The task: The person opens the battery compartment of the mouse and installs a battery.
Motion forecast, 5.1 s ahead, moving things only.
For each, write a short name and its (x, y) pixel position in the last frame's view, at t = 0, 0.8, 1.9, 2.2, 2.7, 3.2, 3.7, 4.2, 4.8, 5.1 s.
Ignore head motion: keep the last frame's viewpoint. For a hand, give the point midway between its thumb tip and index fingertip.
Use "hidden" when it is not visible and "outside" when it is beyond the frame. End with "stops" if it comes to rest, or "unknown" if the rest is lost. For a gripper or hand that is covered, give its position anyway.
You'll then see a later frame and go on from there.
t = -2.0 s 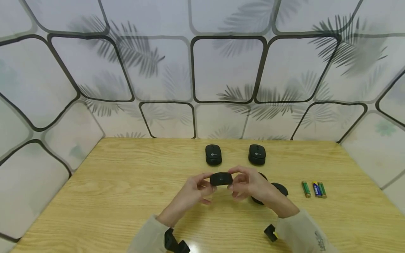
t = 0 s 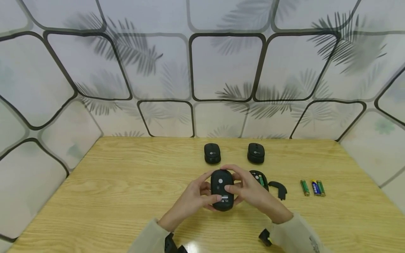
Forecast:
black wireless mouse: (222, 190) (222, 190) (221, 188) (220, 188) (216, 185) stops
black battery cover: (224, 174) (224, 173) (223, 169) (232, 160) (240, 161) (238, 164) (236, 171) (236, 175) (234, 181) (234, 181)
left hand: (221, 182) (220, 183) (218, 181) (216, 180) (213, 178) (211, 176) stops
right hand: (221, 177) (222, 176) (224, 168) (231, 159) (239, 157) (237, 162) (236, 169) (234, 174) (238, 171) (247, 165)

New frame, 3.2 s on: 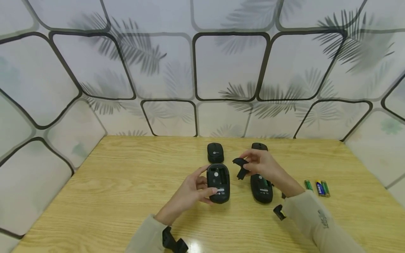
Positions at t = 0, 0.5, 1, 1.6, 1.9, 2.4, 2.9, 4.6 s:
black battery cover: (242, 164) (240, 171) (239, 175) (238, 180) stops
right hand: (240, 162) (240, 169) (237, 174) (241, 171) (250, 165) (266, 162) (281, 165) (324, 173)

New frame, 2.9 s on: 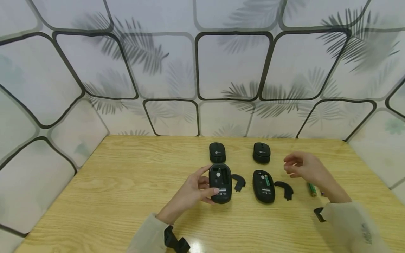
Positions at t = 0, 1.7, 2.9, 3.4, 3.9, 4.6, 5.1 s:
green AA battery: (329, 188) (329, 188) hidden hidden hidden (316, 171) (308, 166)
right hand: (283, 165) (327, 174) unknown

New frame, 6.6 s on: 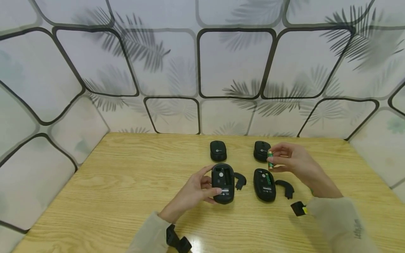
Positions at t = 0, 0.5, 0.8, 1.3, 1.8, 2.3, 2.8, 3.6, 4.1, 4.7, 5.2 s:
green AA battery: (270, 160) (260, 160) (253, 162) (246, 164) (239, 166) (232, 170) (230, 172) (229, 177) stops
right hand: (267, 156) (257, 156) (251, 157) (244, 159) (238, 160) (232, 163) (230, 164) (228, 167) (225, 175) stops

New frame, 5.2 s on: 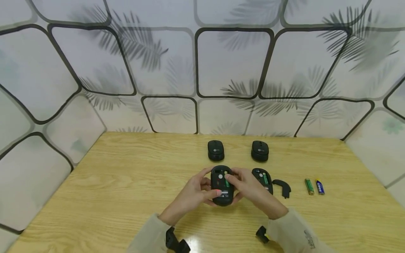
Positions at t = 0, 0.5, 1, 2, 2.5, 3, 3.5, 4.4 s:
black wireless mouse: (222, 186) (220, 184) (215, 182) (216, 187) stops
green AA battery: (227, 179) (224, 178) (218, 174) (220, 181) stops
left hand: (219, 178) (216, 176) (211, 176) (210, 184) (211, 183) (208, 170) (206, 150) (209, 144)
right hand: (223, 176) (221, 174) (222, 177) (224, 183) (225, 182) (234, 160) (235, 140) (221, 143)

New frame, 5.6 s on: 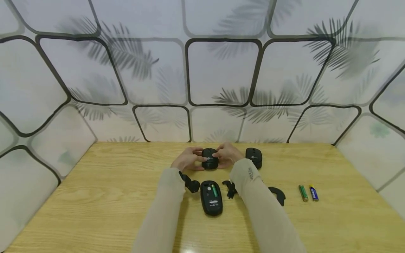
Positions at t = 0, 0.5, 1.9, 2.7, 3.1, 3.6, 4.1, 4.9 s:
black wireless mouse: (210, 159) (209, 159) (212, 152) (216, 163) (218, 167) (220, 173) (224, 180) (227, 196)
left hand: (205, 154) (205, 155) (205, 148) (208, 157) (210, 161) (212, 166) (216, 173) (218, 187)
right hand: (213, 153) (213, 152) (218, 146) (222, 154) (224, 159) (226, 165) (230, 172) (234, 187)

